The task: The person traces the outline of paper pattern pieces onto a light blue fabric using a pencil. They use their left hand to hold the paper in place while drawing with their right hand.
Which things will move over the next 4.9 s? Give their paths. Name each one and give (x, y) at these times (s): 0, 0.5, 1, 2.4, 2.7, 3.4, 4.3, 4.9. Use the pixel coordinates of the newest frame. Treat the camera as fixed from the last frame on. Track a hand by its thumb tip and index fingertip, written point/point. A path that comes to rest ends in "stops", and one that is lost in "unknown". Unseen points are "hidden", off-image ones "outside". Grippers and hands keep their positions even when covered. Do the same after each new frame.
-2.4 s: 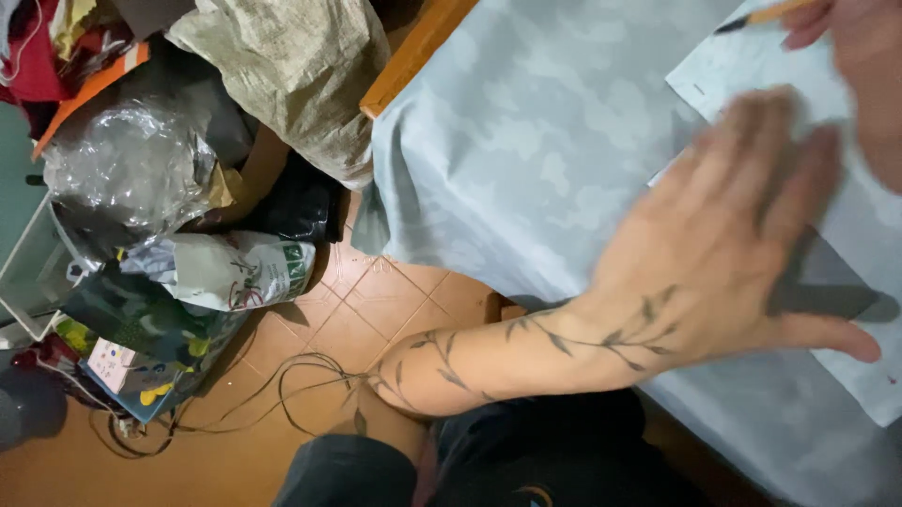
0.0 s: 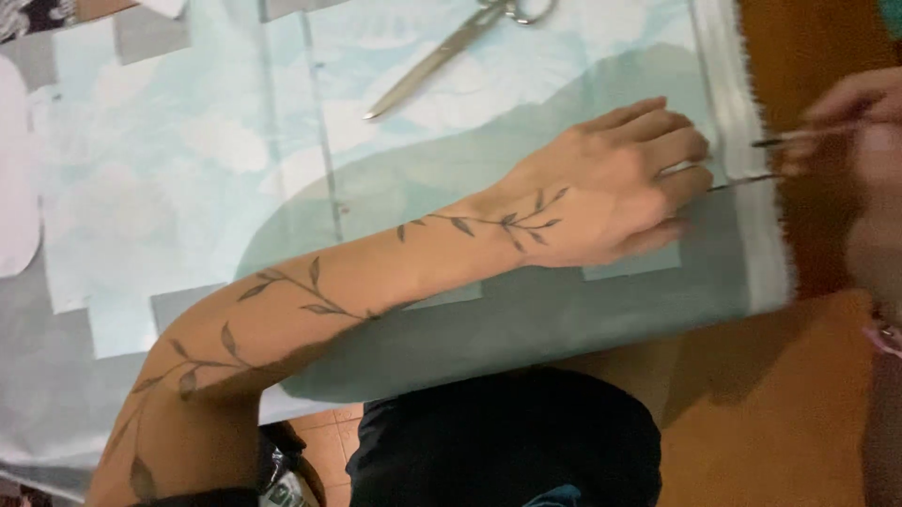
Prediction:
orange pen with clear cap: (832, 131) (839, 157) (834, 165) hidden outside outside outside outside
left hand: (683, 227)/(676, 183) (682, 225)/(714, 181) (691, 194)/(720, 159) (675, 44)/outside (679, 51)/outside (672, 32)/outside (671, 34)/outside (690, 44)/outside
right hand: (814, 128)/(789, 153) (760, 177)/(773, 160) (750, 180)/(750, 174) unknown

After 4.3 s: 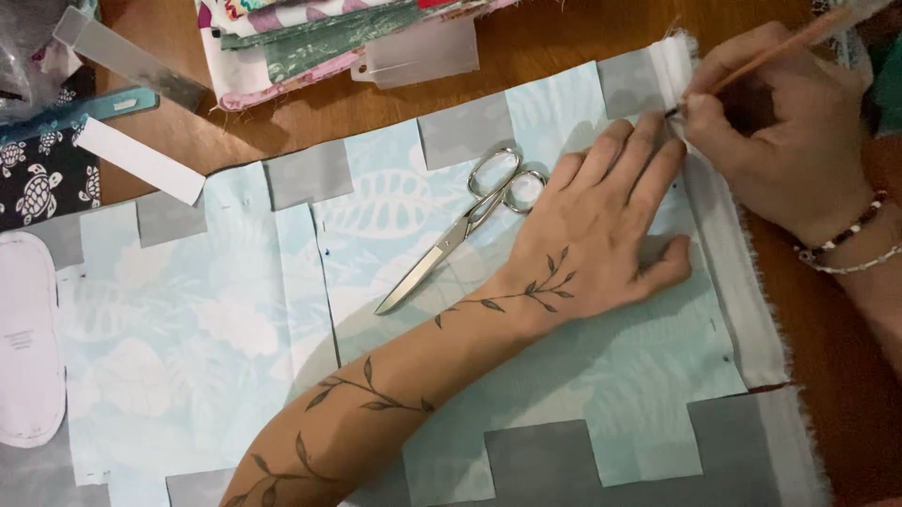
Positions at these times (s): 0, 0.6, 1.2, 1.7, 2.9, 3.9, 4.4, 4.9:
orange pen with clear cap: (772, 55) (767, 43) (730, 60) (708, 66) outside (725, 128) (722, 94) (723, 128)
left hand: (681, 240)/(673, 143) (702, 252)/(639, 122) (713, 266)/(654, 112) (710, 271)/(657, 119) (664, 160)/(640, 72) (622, 129)/(621, 82) (620, 166)/(620, 89) (626, 174)/(619, 83)
right hand: (699, 89)/(704, 89) (701, 77)/(701, 66) (682, 85)/(680, 79) (658, 92)/(651, 90) (735, 28)/(763, 12) (672, 143)/(676, 136) (674, 121)/(671, 99) (669, 155)/(666, 125)

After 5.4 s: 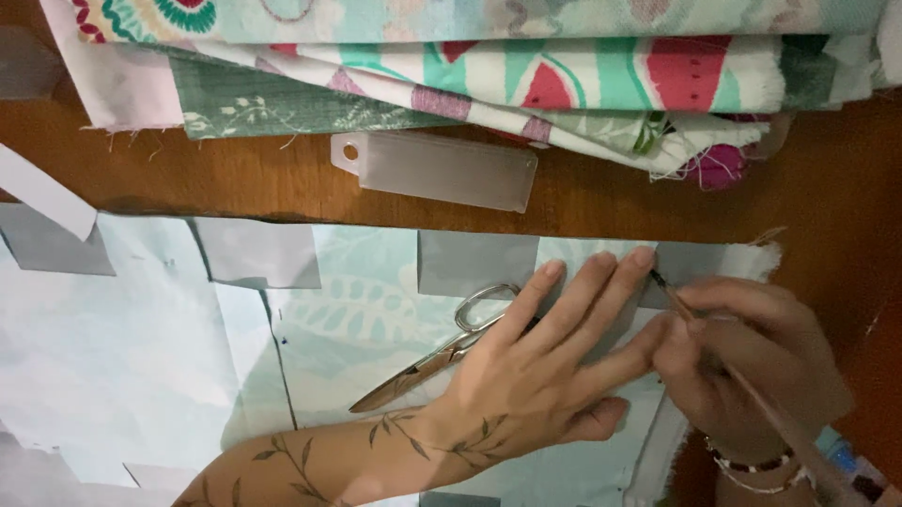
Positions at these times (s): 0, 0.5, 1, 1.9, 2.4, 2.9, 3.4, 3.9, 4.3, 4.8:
orange pen with clear cap: (747, 387) (762, 369) outside (623, 389) (488, 340) (469, 314) (494, 321) (563, 316) (598, 322) (622, 346)
left hand: (612, 393)/(661, 322) (611, 388)/(666, 315) (617, 437)/(630, 338) (491, 368)/(430, 373) (506, 326)/(447, 336) (510, 316)/(446, 335) (522, 306)/(445, 337) (539, 311)/(438, 339) (522, 315)/(437, 337) (588, 311)/(494, 346)
right hand: (677, 323)/(680, 319) (686, 303)/(678, 299) (801, 395)/(876, 378) (514, 379)/(519, 341) (445, 350)/(445, 342) (433, 320)/(432, 324) (457, 330)/(460, 329) (513, 332)/(525, 319) (544, 337)/(553, 326) (563, 367)/(568, 326)

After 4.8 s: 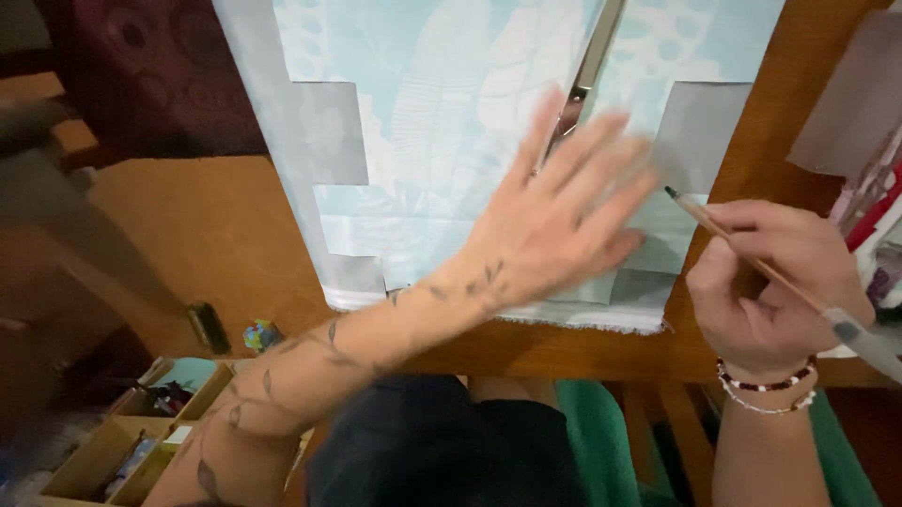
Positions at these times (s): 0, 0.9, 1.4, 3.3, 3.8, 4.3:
orange pen with clear cap: (778, 279) (765, 286) (797, 294) (823, 137) (835, 121) (873, 34)
left hand: (650, 234)/(660, 170) (653, 339)/(691, 238) (651, 336)/(698, 234) unknown
right hand: (718, 241)/(731, 235) (710, 242)/(711, 238) (736, 242)/(720, 235) (796, 122)/(801, 118) (831, 114)/(821, 112) (899, 49)/(878, 33)

